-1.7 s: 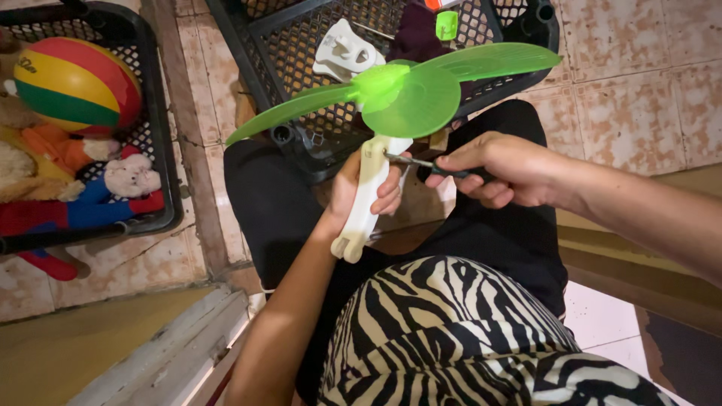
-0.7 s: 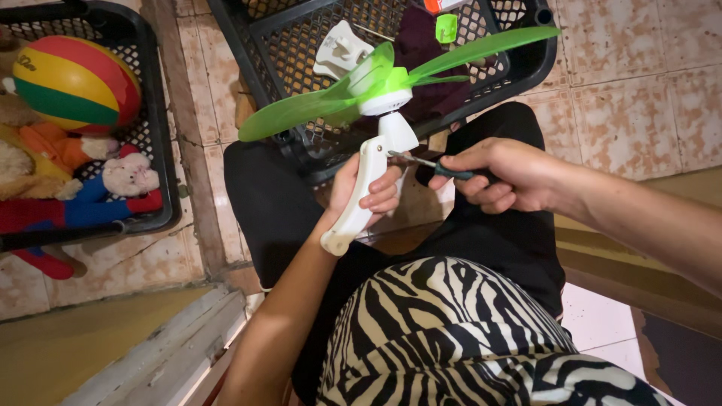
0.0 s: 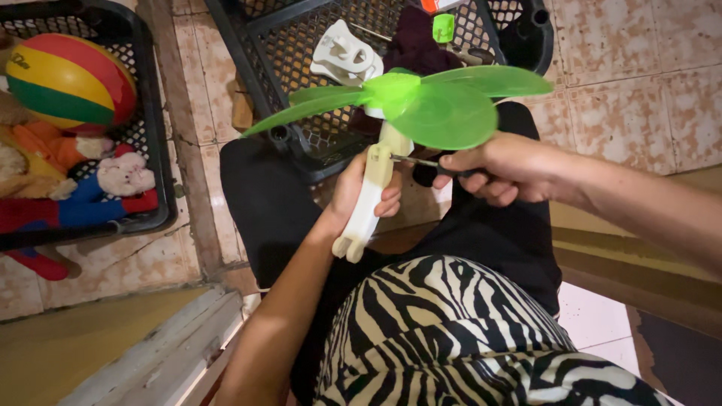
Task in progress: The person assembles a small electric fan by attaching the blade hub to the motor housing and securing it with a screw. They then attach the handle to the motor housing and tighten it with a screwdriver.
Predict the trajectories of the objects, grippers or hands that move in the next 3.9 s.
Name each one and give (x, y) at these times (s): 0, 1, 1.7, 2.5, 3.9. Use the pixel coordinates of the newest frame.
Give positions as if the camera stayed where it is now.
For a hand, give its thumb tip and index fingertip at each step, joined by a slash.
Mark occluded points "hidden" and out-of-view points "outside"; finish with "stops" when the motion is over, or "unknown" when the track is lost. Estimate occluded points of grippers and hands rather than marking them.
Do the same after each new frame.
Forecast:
dark green-handled screwdriver: (444, 167) (427, 161) (423, 167) (448, 169) (486, 208)
white curved handle half: (370, 205) (368, 204) (370, 206) (370, 203) (383, 284)
white curved handle half: (359, 202) (358, 201) (360, 202) (359, 199) (365, 279)
left hand: (372, 146)/(407, 168) (368, 149)/(402, 170) (373, 150)/(406, 176) (372, 140)/(396, 182) (389, 193)/(455, 209)
right hand: (447, 160)/(444, 184) (443, 167)/(444, 151) (444, 182)/(435, 158) (452, 178)/(445, 181) (574, 229)/(514, 181)

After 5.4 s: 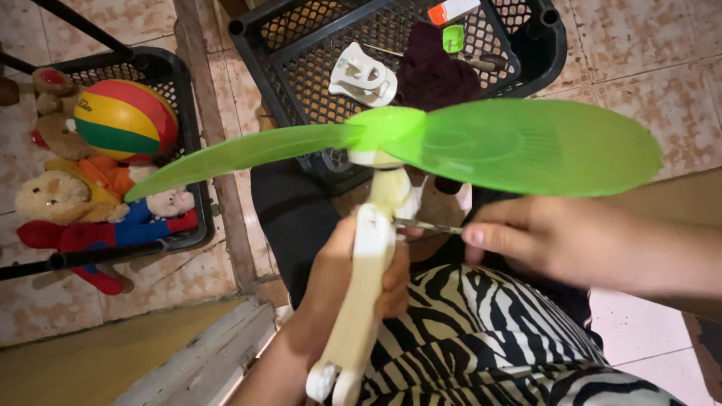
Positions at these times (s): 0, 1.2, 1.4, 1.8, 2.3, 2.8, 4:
fan head with green blades: (386, 138) (374, 89) (381, 85) (434, 102) (429, 132) (424, 129) (417, 128)
dark green-handled screwdriver: (457, 230) (422, 158) (419, 158) (424, 156) (430, 155) (433, 143) (444, 133)
white curved handle half: (368, 304) (405, 182) (404, 176) (407, 162) (409, 167) (411, 170) (427, 163)
white curved handle half: (349, 301) hidden hidden (395, 169) (398, 173) (398, 175) (390, 166)
left hand: (367, 219)/(414, 234) (381, 145)/(381, 142) (383, 142)/(386, 137) (397, 141)/(396, 126) (403, 148)/(403, 134) (395, 144)/(401, 136) (371, 131)/(371, 125)
right hand: (464, 224)/(477, 214) (403, 179)/(405, 156) (405, 175)/(403, 158) (404, 173)/(407, 153) (417, 162)/(419, 162) (411, 150)/(423, 142) (432, 142)/(429, 136)

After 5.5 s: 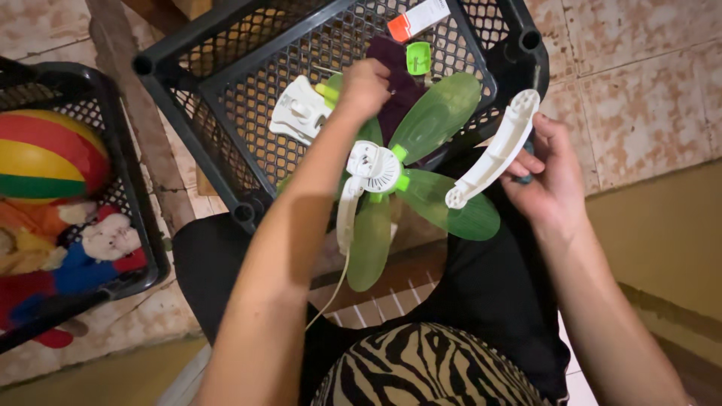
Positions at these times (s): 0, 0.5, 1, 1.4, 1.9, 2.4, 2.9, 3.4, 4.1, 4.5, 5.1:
fan head with green blades: (380, 168) (380, 168) (383, 164) (383, 165) (381, 158) (382, 158) (379, 160) (376, 159) (357, 157) stops
dark green-handled screwdriver: (528, 144) (539, 83) (471, 71) (435, 64) stops
white curved handle half: (496, 156) (502, 127) (490, 86) (479, 76) stops
white curved handle half: (347, 212) (347, 212) (349, 205) (350, 216) (353, 220) (351, 218) (356, 222) (353, 223) (339, 207) (336, 207) (321, 222)
left hand: (385, 89)/(385, 77) (335, 182)/(336, 172) (361, 198)/(355, 177) (355, 189)/(359, 177) (344, 189)/(354, 177) (347, 182)/(352, 176) (348, 182)/(355, 176) (356, 210)/(354, 178) (338, 190)/(335, 182) (334, 188)/(344, 200) (327, 181)/(330, 187)
right hand: (541, 118)/(521, 113) (525, 106)/(523, 95) (472, 65)/(490, 46) (484, 70)/(482, 63) (376, 186)/(372, 178) (373, 184)/(372, 178) (377, 184)/(373, 179) (374, 191)/(378, 175) (356, 199)/(349, 190) (347, 154)/(351, 145) (350, 161)/(345, 157)

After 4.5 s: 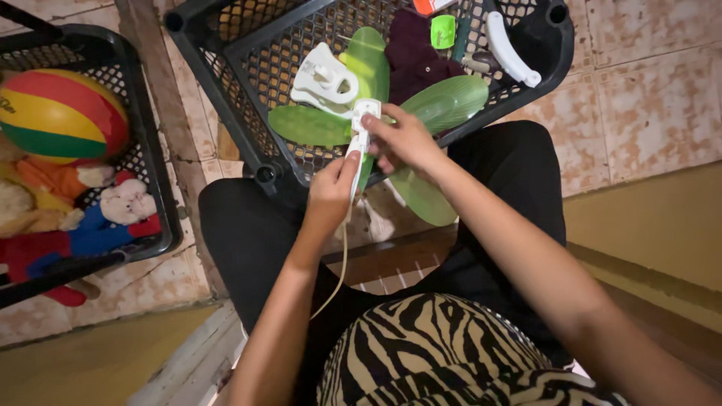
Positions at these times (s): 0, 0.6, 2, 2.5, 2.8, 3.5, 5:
fan head with green blades: (369, 124) (369, 128) (375, 132) stops
white curved handle half: (354, 175) (338, 188) (363, 184) (364, 176) (363, 177) (362, 187) (342, 186)
left hand: (355, 155)/(362, 169) (349, 146)/(348, 156) (373, 179)/(370, 153) (374, 175)/(367, 153) (370, 173)/(363, 158) (363, 167)/(366, 159) (337, 158)/(335, 149)
right hand: (368, 122)/(371, 115) (371, 130)/(364, 126) (395, 145)/(389, 127) (392, 148)/(392, 129) (389, 165)/(395, 127) (386, 161)/(395, 123) (387, 142)/(396, 132)

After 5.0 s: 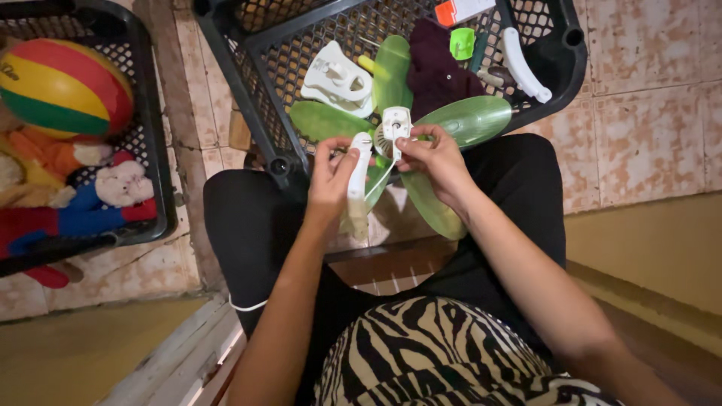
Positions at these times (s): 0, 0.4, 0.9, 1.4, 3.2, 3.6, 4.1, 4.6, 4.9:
dark green-handled screwdriver: (478, 52) (478, 52) (478, 52) (478, 52) (568, 23) (555, 346) (548, 362) (422, 290) outside
white curved handle half: (358, 180) (371, 176) (413, 239) (409, 306) (341, 291) (333, 316) (326, 315) (329, 329) (325, 327)
left hand: (354, 153)/(352, 144) (374, 168)/(370, 145) (443, 268)/(422, 199) (430, 342)/(428, 273) (321, 230)/(380, 253) (310, 256)/(369, 284) (305, 263)/(357, 261) (311, 275)/(362, 247) (307, 270)/(361, 272)
right hand: (402, 143)/(410, 134) (423, 152)/(420, 144) (449, 218)/(448, 210) (460, 276)/(460, 302) (551, 76)/(546, 73) (512, 322)/(511, 283) (509, 326)/(505, 295) (462, 314)/(458, 281) outside

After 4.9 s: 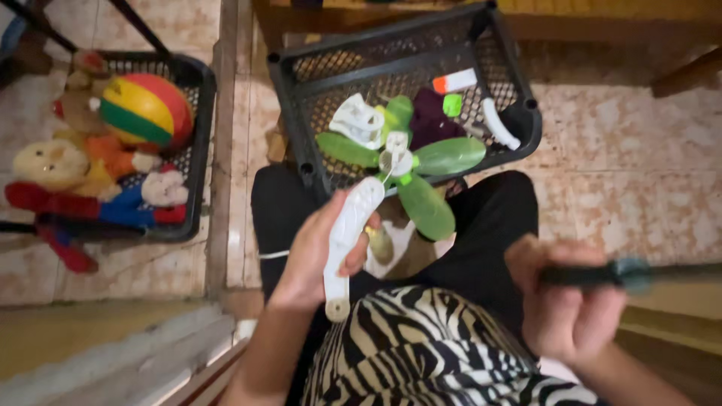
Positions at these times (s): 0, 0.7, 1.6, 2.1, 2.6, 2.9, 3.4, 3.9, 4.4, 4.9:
dark green-handled screwdriver: (620, 274) (551, 247) (527, 232) (481, 231) (516, 210) (539, 195) (581, 211) (625, 260) (562, 243) hidden
white curved handle half: (344, 244) (92, 279) (160, 296) (236, 319) (269, 312) (230, 246) (220, 228) (207, 252) (211, 286) (211, 310)
left hand: (338, 192)/(376, 203) (17, 246)/(79, 226) (154, 281)/(136, 275) (232, 295)/(234, 298) (263, 291)/(268, 296) (242, 243)/(242, 238) (232, 230)/(228, 215) (224, 257)/(208, 236) (228, 276)/(216, 270) (227, 307)/(230, 299)
right hand: (557, 289)/(553, 250) (545, 253)/(558, 253) (532, 220)/(550, 216) (509, 216)/(524, 209) unknown

